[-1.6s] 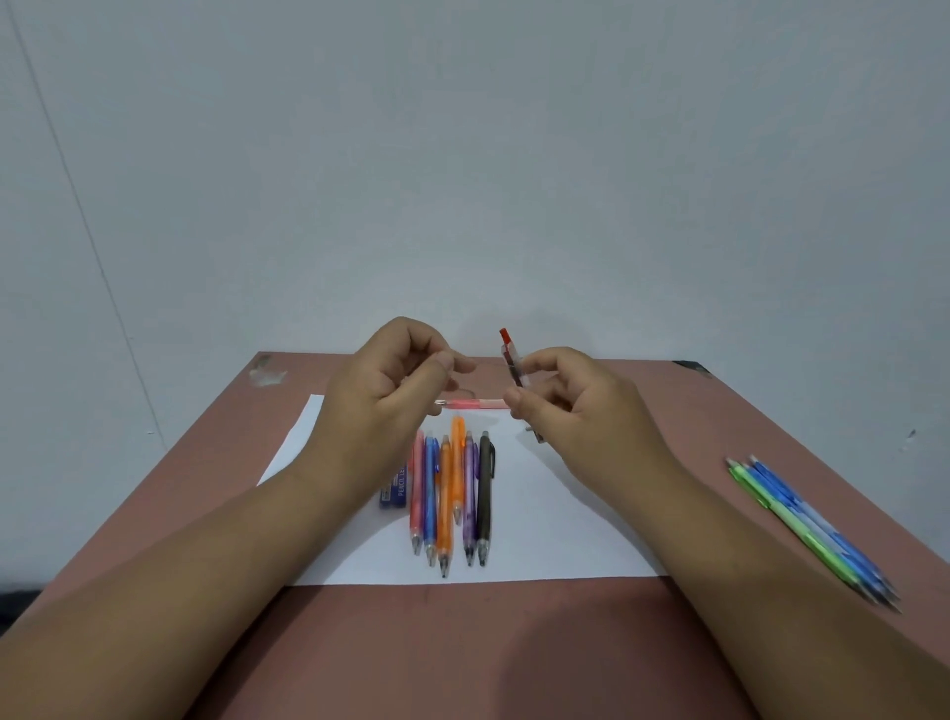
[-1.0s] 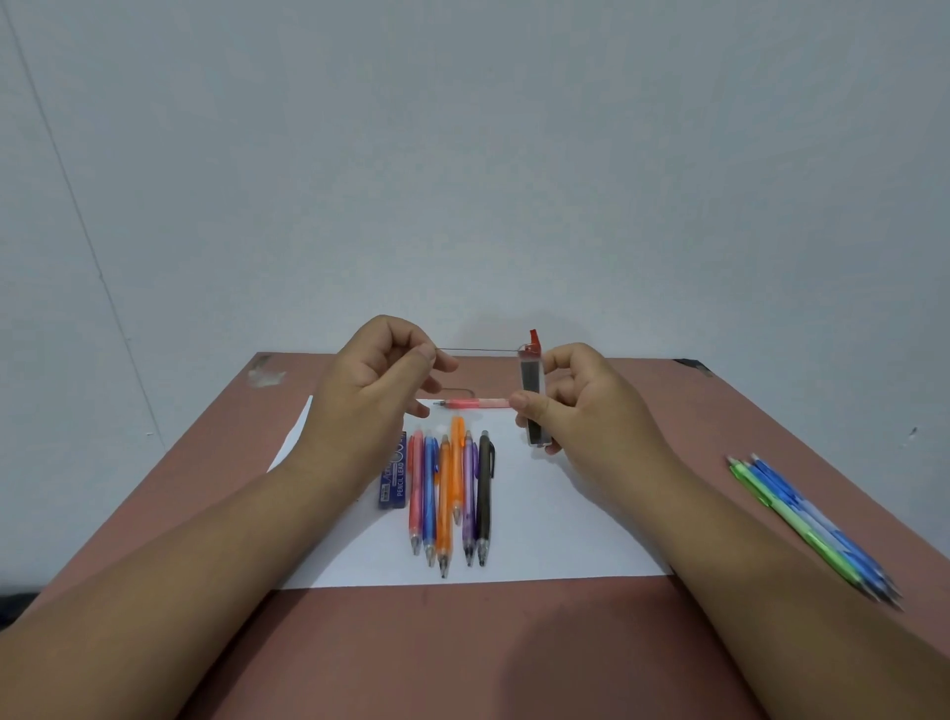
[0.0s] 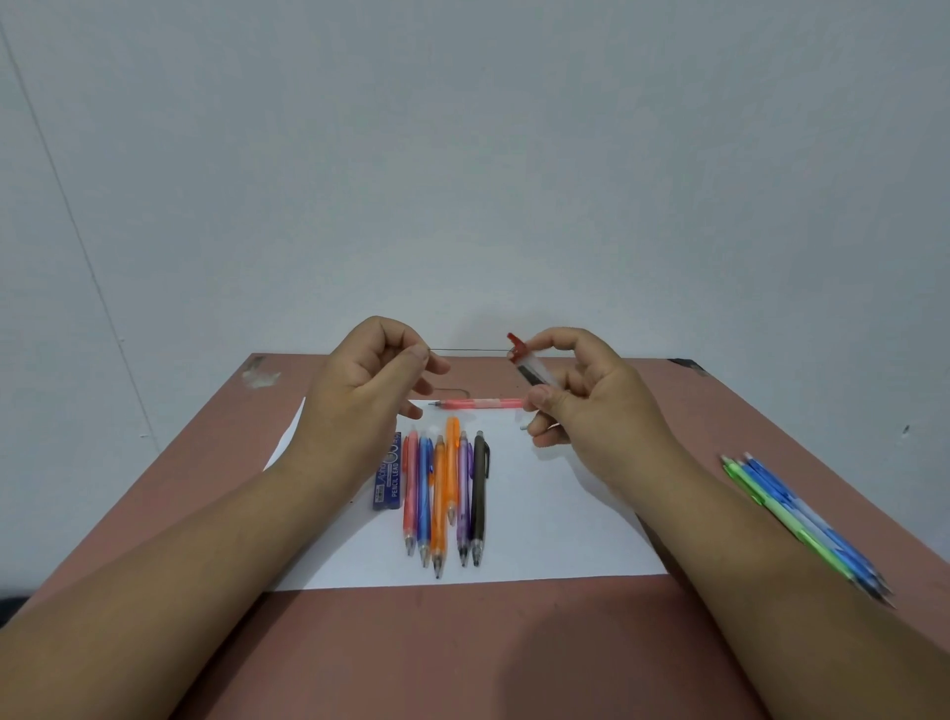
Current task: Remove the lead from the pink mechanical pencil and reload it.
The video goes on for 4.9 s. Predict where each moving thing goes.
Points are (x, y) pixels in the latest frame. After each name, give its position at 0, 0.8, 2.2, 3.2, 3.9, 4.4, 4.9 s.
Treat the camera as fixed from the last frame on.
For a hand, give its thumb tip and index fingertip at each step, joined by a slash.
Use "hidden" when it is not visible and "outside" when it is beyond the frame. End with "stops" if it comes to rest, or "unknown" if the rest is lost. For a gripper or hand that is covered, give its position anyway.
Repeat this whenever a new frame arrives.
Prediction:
clear lead case with red cap: (537, 383) (538, 439) (548, 477) stops
pink mechanical pencil: (481, 404) (481, 404) (481, 404) (505, 403) (455, 367) (452, 370) (453, 376)
thin pencil lead: (469, 350) (469, 349) (484, 386) (542, 346) (548, 339) (533, 343) (501, 366)
left hand: (409, 345)/(424, 355) (408, 346)/(420, 355) (460, 381)/(462, 384) (496, 394)/(486, 390) (449, 367)/(446, 356) (462, 376)/(462, 360) (467, 381)/(465, 366)
right hand: (537, 391)/(520, 341) (513, 423)/(503, 385) (518, 385)/(508, 396) (562, 360)/(554, 369) (552, 353)/(545, 356) (541, 352)/(540, 347) (521, 367)/(515, 352)

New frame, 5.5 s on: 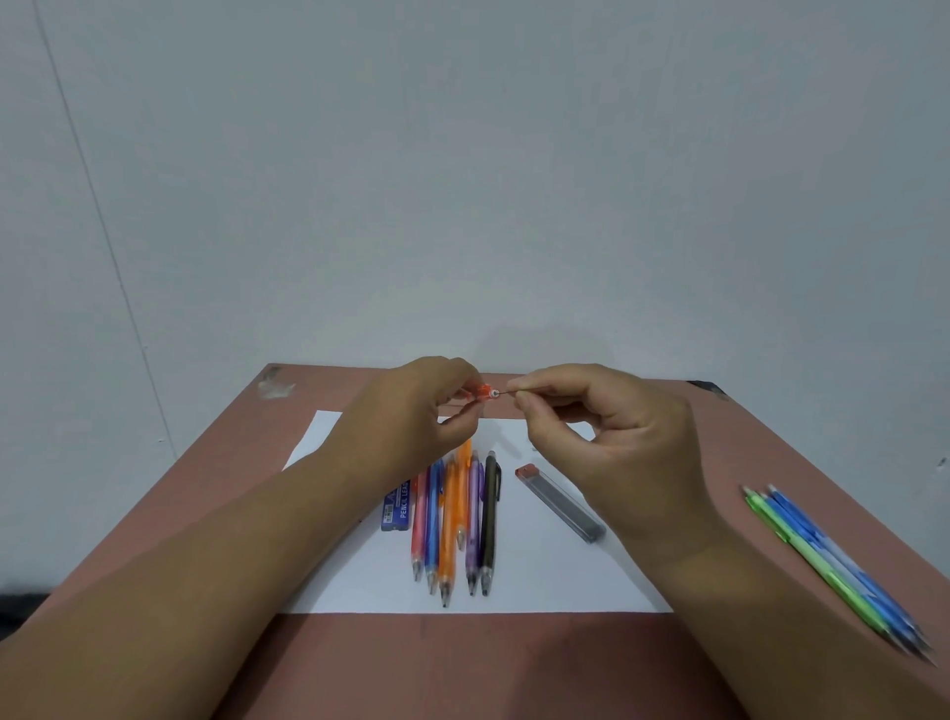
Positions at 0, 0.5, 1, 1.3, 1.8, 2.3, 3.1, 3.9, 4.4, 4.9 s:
pink mechanical pencil: (469, 395) (470, 397) (476, 400) (471, 396) (474, 372) (471, 376) (474, 390) (469, 392) (477, 403) (463, 397)
small white pencil eraser: (538, 449) (538, 449) (538, 449) (538, 449) (540, 448) (540, 448) (539, 381) (532, 397) (535, 413) (522, 399)
left hand: (480, 403)/(481, 389) (482, 402)/(483, 388) (486, 402)/(486, 384) (484, 399)/(480, 385) (472, 382)/(476, 366) (471, 385)/(470, 372) (470, 394)/(471, 379) (458, 387)/(467, 378) (462, 397)/(470, 387) (449, 391)/(456, 384)
right hand: (530, 396)/(520, 379) (530, 398)/(518, 384) (536, 390)/(527, 382) (576, 392)/(557, 391) (555, 443)/(552, 462) (550, 439)/(547, 450) (552, 384)/(543, 392) (550, 396)/(539, 407) (549, 409)/(535, 422) (540, 425)/(524, 413)

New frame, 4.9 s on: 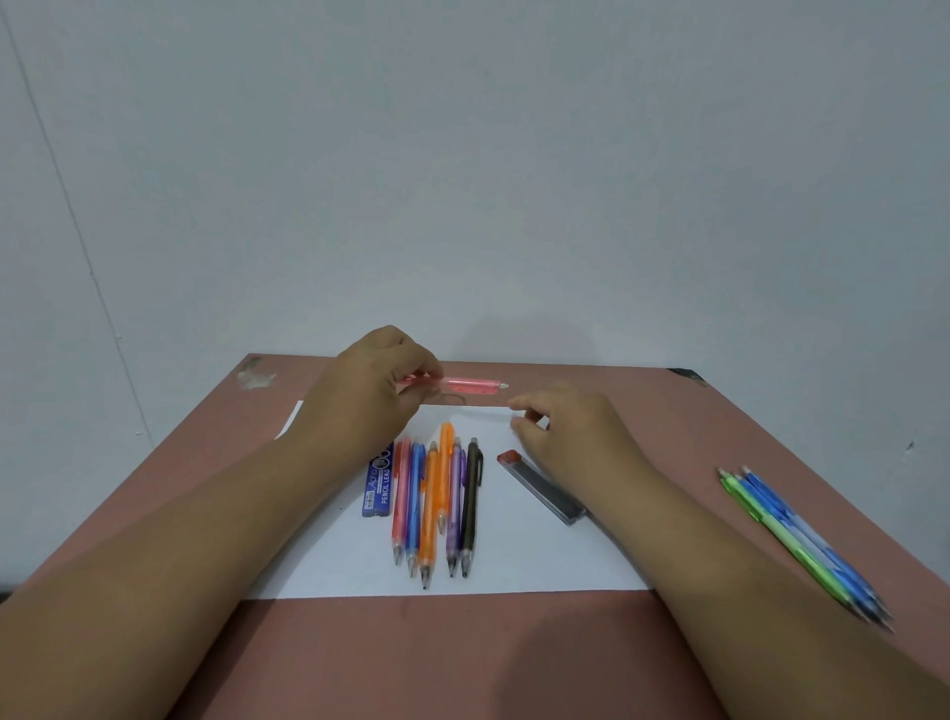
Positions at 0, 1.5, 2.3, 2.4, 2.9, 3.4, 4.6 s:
pink mechanical pencil: (445, 384) (459, 385) (559, 359) (566, 360) (563, 375) (571, 381) (563, 379)
small clear pencil cap: (515, 420) (520, 380) hidden hidden hidden hidden (626, 342)
left hand: (431, 379)/(438, 371) (452, 387)/(451, 377) (417, 327)/(461, 383) (411, 322)/(462, 382) (425, 325)/(475, 399) (436, 334)/(490, 403) (443, 339)/(499, 416)
right hand: (522, 411)/(506, 400) (526, 378)/(519, 385) (614, 301)/(584, 314) (612, 292)/(583, 307) (609, 333)/(603, 351) (620, 338)/(612, 358) (618, 336)/(605, 362)

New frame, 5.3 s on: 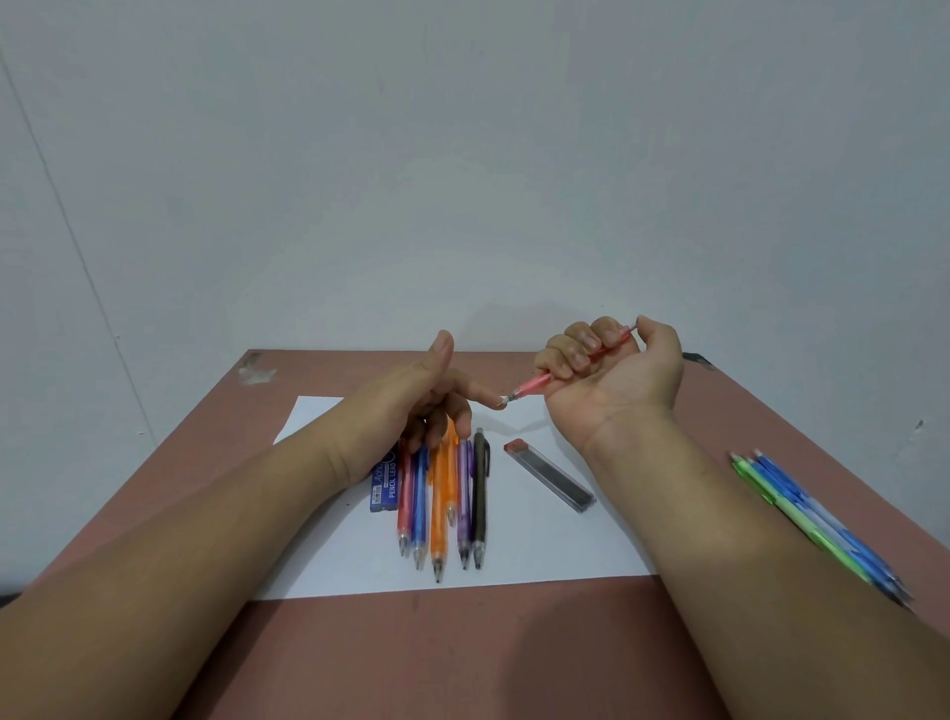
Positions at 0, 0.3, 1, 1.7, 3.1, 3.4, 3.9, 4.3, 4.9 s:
pink mechanical pencil: (570, 365) (570, 365) (571, 364) (570, 365) (575, 367) (574, 366) (566, 365) (554, 351) (535, 327)
small clear pencil cap: (634, 327) hidden hidden hidden hidden hidden hidden (614, 308) hidden
left hand: (445, 330)/(504, 403) (446, 329)/(503, 403) (445, 328)/(504, 402) (449, 329)/(506, 404) (491, 408)/(466, 399) (493, 407)/(466, 399) (495, 404)/(465, 400) (491, 391)/(462, 393) (491, 393)/(464, 412)
right hand: (623, 320)/(611, 346) (617, 324)/(614, 344) (618, 322)/(615, 342) (615, 324)/(612, 342) (621, 326)/(618, 344) (620, 325)/(617, 342) (616, 323)/(609, 343) (612, 298)/(584, 318) (558, 325)/(552, 324)

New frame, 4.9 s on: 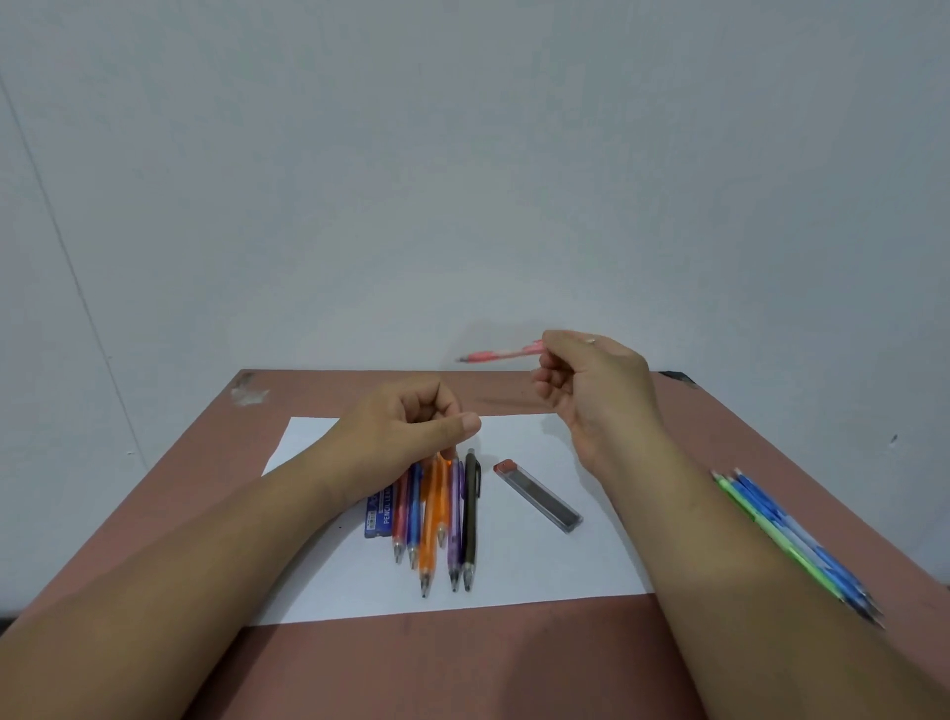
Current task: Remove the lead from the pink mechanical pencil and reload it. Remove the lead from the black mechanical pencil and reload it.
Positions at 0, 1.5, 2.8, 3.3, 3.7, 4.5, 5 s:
pink mechanical pencil: (522, 352) (897, 548) (783, 524) stops
black mechanical pencil: (471, 518) (471, 518) (471, 518) (460, 522) (462, 517) (406, 392) (408, 397)
left hand: (481, 416)/(454, 434) (844, 604)/(811, 522) (401, 442)/(404, 427) (390, 443)/(394, 419) (403, 451)/(402, 420) (394, 413)/(406, 398) (392, 413)/(398, 405)
right hand: (545, 348)/(539, 347) (766, 472)/(772, 479) (508, 449)/(483, 445) (466, 483)/(440, 468) (481, 467)/(463, 464) (438, 379)/(439, 368) (479, 371)/(472, 366)

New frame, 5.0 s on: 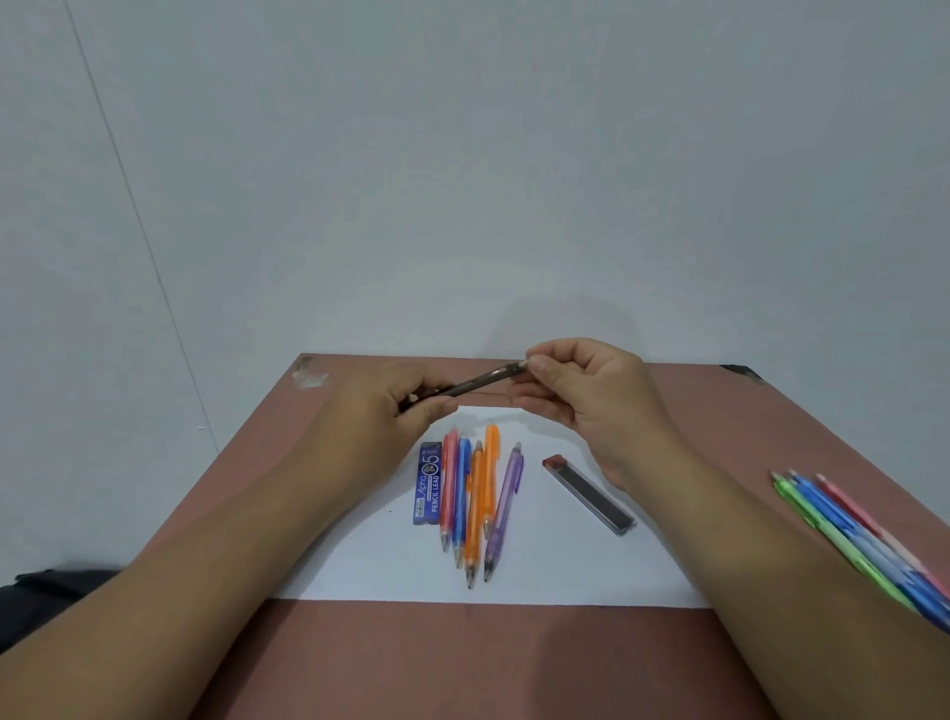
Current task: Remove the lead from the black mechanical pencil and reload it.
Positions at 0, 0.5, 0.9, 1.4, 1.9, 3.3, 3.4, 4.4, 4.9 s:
black mechanical pencil: (468, 386) (454, 392) (455, 398) (458, 400) (456, 400) (479, 389) (505, 385) (520, 414) (547, 417)
small smoky pencil cap: (527, 362) (544, 424) (547, 428) (547, 428) (547, 428) (547, 428) (547, 428) (547, 428) hidden
small white pencil eraser: hidden (515, 372) (515, 382) (520, 383) (547, 413) (555, 443) (555, 443) (555, 443) hidden
left hand: (449, 401)/(455, 393) (441, 400)/(443, 396) (441, 405)/(444, 402) (445, 408)/(450, 401) (443, 407)/(448, 403) (448, 402)/(448, 372) (447, 401)/(444, 371) (417, 381)/(423, 388) (386, 378)/(397, 377)
right hand: (538, 362)/(530, 356) (550, 420)/(543, 426) (544, 425)/(539, 416) (526, 382)/(524, 384) (555, 408)/(552, 416) (539, 371)/(534, 369) (562, 366)/(558, 367) (557, 396)/(554, 378) (413, 506)/(411, 393)

